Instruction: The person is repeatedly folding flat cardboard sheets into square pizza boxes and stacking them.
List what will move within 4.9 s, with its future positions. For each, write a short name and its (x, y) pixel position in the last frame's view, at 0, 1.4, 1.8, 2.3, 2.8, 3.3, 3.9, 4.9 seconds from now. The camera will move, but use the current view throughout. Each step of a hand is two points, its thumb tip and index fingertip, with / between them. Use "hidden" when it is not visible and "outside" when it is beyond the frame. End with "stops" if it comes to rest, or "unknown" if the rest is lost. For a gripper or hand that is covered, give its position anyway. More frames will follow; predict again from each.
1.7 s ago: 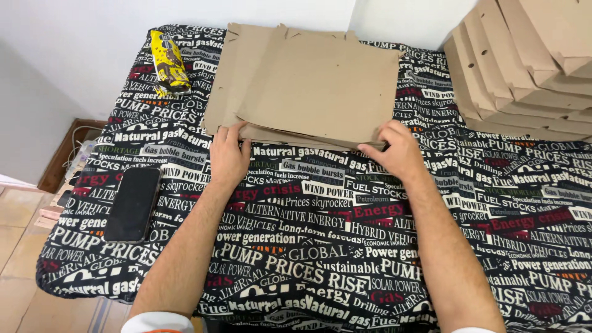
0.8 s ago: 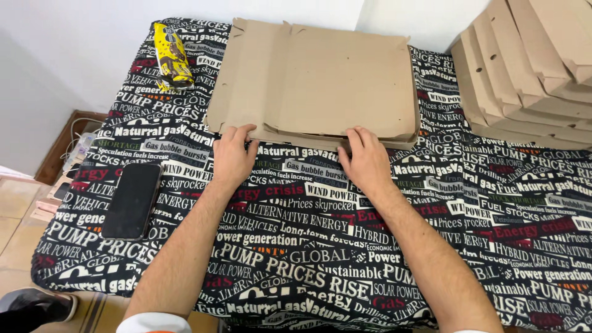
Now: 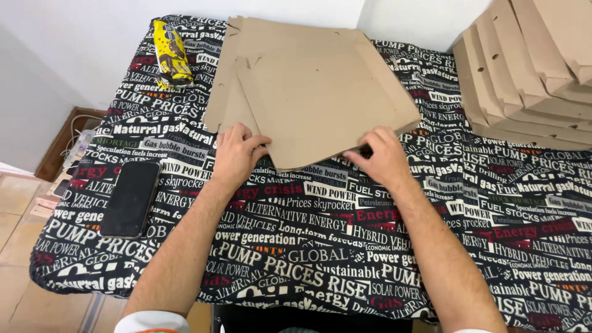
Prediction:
brown cardboard pizza box lid: (326, 94) (323, 106) (321, 106) stops
left hand: (266, 150)/(266, 140) (313, 171)/(308, 165) (315, 167)/(306, 158) (306, 160)/(301, 153) (304, 159)/(302, 156) (305, 159)/(303, 158) (313, 171)/(313, 168) (316, 169)/(315, 167)
right hand: (344, 153)/(362, 146) (342, 197)/(347, 193) (334, 191)/(345, 191) (336, 188)/(349, 191) (331, 178)/(331, 166) (307, 178)/(326, 143) (313, 176)/(332, 142) (337, 183)/(326, 170)

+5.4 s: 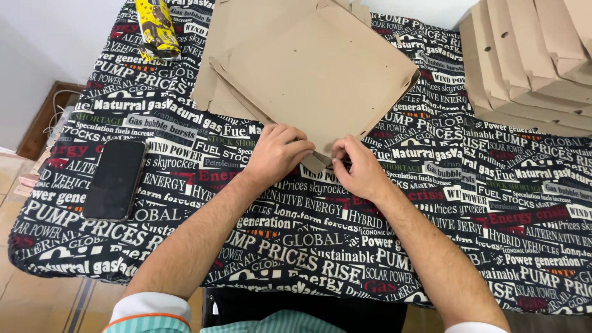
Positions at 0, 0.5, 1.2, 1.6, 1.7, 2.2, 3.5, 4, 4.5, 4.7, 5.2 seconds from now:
brown cardboard pizza box lid: (314, 79) (313, 77) (312, 78) (312, 79) (312, 79) (318, 82) (340, 77) (354, 84) (343, 83) (315, 84) (308, 79)
left hand: (312, 149)/(309, 147) (311, 148)/(309, 148) (309, 149)/(308, 146) (309, 150)/(308, 147) (312, 151)/(311, 149) (277, 135)/(278, 116) (297, 137)/(295, 133) (279, 145)/(281, 132) (299, 154)/(294, 143) (310, 169)/(303, 155) (313, 158)/(306, 151)
right hand: (333, 162)/(333, 150) (330, 158)/(325, 146) (327, 157)/(322, 146) (317, 160)/(319, 153) (314, 160)/(319, 153) (325, 159)/(334, 164) (344, 146)/(352, 137) (332, 150)/(340, 144) (326, 162)/(342, 151) (326, 170)/(346, 153) (323, 172)/(336, 161)

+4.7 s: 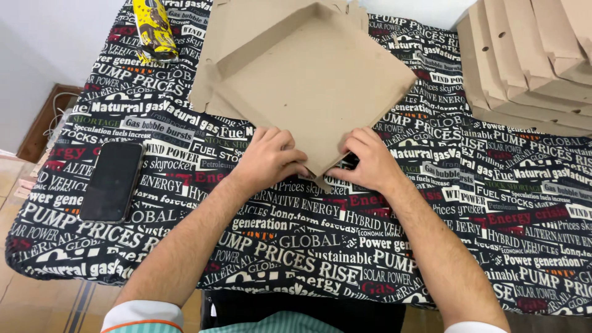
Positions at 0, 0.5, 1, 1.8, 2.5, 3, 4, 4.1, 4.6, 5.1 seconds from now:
brown cardboard pizza box lid: (313, 85) (306, 80) (307, 81) (305, 79) (304, 77) (304, 76) (303, 73) (303, 72) (299, 71) (317, 72)
left hand: (308, 170)/(301, 156) (311, 159)/(304, 152) (303, 140)/(299, 133) (302, 139)/(298, 137) (303, 143)/(299, 134) (321, 178)/(309, 171) (328, 154)/(314, 158) (328, 153)/(313, 158) (326, 155)/(311, 149) (268, 120)/(261, 116)
right hand: (324, 171)/(344, 154) (321, 173)/(334, 162) (324, 157)/(330, 155) (317, 159)/(327, 134) (317, 153)/(329, 134) (355, 145)/(346, 130) (351, 145)/(337, 133) (350, 144)/(336, 134) (324, 161)/(321, 151) (353, 139)/(363, 133)

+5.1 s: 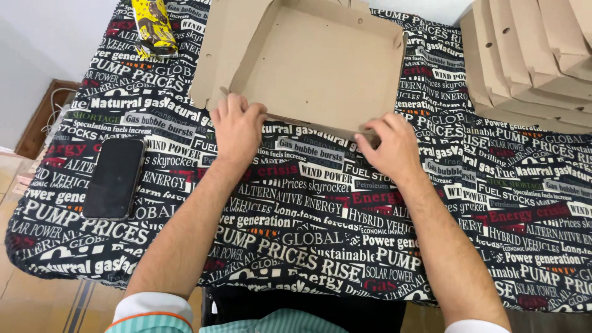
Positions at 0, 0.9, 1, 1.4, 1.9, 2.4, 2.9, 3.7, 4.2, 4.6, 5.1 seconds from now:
brown cardboard pizza box lid: (319, 68) (338, 77) (340, 76) (332, 77) (330, 74) (331, 72) (330, 72) (330, 73) stops
left hand: (269, 117)/(263, 113) (284, 133)/(288, 115) (293, 135)/(291, 124) (305, 143)/(297, 137) (305, 140)/(299, 132) (307, 142)/(309, 133) (308, 144)/(311, 129) (300, 151)/(311, 129) stops
right hand: (356, 137)/(365, 130) (333, 152)/(351, 140) (332, 153)/(348, 141) (320, 167)/(330, 153) (322, 162)/(330, 156) (321, 161)/(334, 157) (320, 162)/(334, 158) (324, 155)/(335, 160) (329, 155)/(340, 158) (333, 156)/(343, 160) (328, 156)/(335, 142)

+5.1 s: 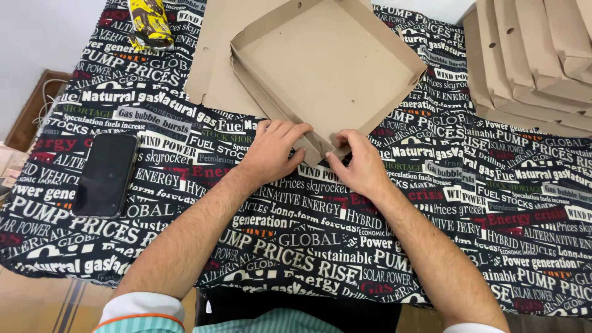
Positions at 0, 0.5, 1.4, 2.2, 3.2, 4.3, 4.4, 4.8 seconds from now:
brown cardboard pizza box lid: (327, 68) (328, 68) (328, 68) (327, 69) (342, 90) (419, 72) (400, 75) (345, 96)
brown cardboard pizza box base: hidden hidden hidden hidden (314, 159) (259, 95) (256, 94) (317, 184)
left hand: (303, 150)/(310, 129) (303, 150)/(309, 129) (304, 149)/(312, 128) (308, 146)/(308, 130) (311, 180)/(308, 170) (323, 197)/(318, 134) (324, 200)/(321, 141) (313, 176)/(305, 121)
right hand: (329, 156)/(336, 141) (323, 149)/(326, 138) (322, 144)/(325, 130) (320, 148)/(330, 152) (325, 153)/(343, 160) outside (589, 72)/(546, 51) (473, 89)/(447, 101)

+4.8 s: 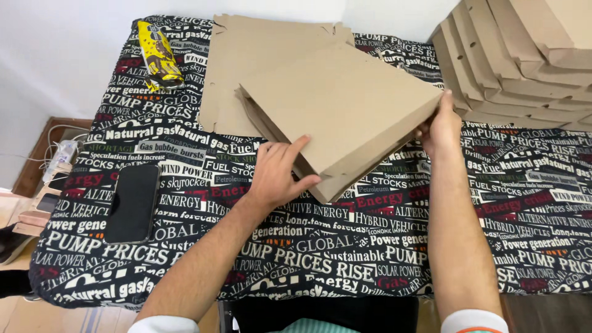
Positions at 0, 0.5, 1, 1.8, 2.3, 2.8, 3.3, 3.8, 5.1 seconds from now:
brown cardboard pizza box lid: (340, 111) (333, 111) (333, 114) (330, 113) (332, 114) (351, 103) (348, 90) (355, 94) (359, 92)
brown cardboard pizza box base: (326, 189) (325, 191) (323, 194) (326, 196) (326, 197) (337, 163) (349, 156) (393, 156) hidden
left hand: (321, 182)/(309, 135) (323, 179)/(318, 147) (318, 170)/(317, 154) (276, 136)/(267, 112) (272, 131)/(250, 77) (284, 137)/(270, 98) (308, 163)/(297, 130) (298, 160)/(295, 131) (302, 146)/(296, 143)
right hand: (449, 94)/(428, 106) (433, 111)/(428, 120) (416, 116)/(423, 115) (413, 116)/(419, 117) (411, 116)/(419, 118) (403, 109)/(418, 104) (388, 127)/(402, 111) (323, 164)/(328, 154) (325, 150)/(334, 150)

